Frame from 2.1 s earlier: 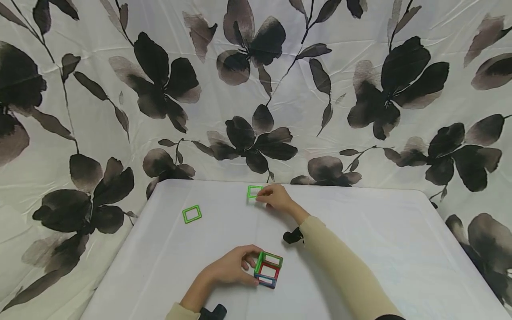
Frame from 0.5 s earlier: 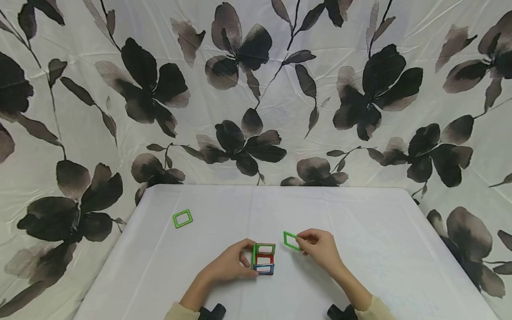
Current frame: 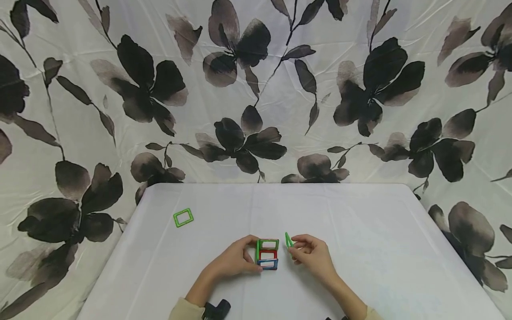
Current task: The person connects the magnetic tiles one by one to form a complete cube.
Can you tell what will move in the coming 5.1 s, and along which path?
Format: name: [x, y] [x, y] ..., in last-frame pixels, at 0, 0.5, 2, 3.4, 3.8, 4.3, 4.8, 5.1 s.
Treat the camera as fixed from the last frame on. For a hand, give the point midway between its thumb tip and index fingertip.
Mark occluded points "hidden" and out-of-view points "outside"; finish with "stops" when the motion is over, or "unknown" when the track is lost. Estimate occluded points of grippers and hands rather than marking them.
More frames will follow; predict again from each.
multicolored magnetic tile cube: [267, 254] [268, 254] [269, 253] [278, 250] [288, 241] stops
green square magnetic tile: [289, 242] [283, 248] [279, 249] [289, 247] [299, 239] stops
left hand: [255, 254] [256, 254] [256, 254] [237, 238] [196, 225] [169, 218] stops
right hand: [282, 243] [277, 250] [270, 248] [279, 248] [289, 239] stops

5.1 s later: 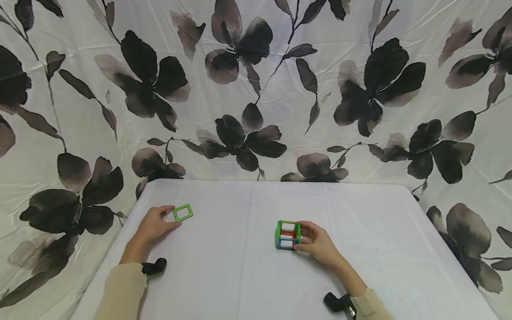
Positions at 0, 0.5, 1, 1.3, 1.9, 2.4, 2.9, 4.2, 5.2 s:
green square magnetic tile: [183, 212] [184, 213] [203, 213] [219, 217] [256, 223] [271, 225] [280, 228] stops
left hand: [172, 214] [174, 213] [192, 214] [209, 217] [244, 223] [259, 225] [267, 227] stops

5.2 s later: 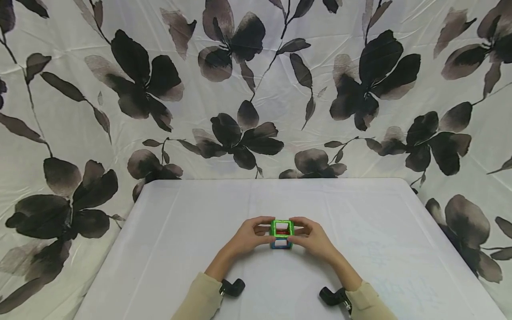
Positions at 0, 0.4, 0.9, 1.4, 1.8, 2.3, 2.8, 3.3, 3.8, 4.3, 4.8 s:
right hand: [281, 228] [280, 227] [281, 228] [282, 232] [281, 231] [281, 234] [277, 236] [276, 238] [276, 227] stops

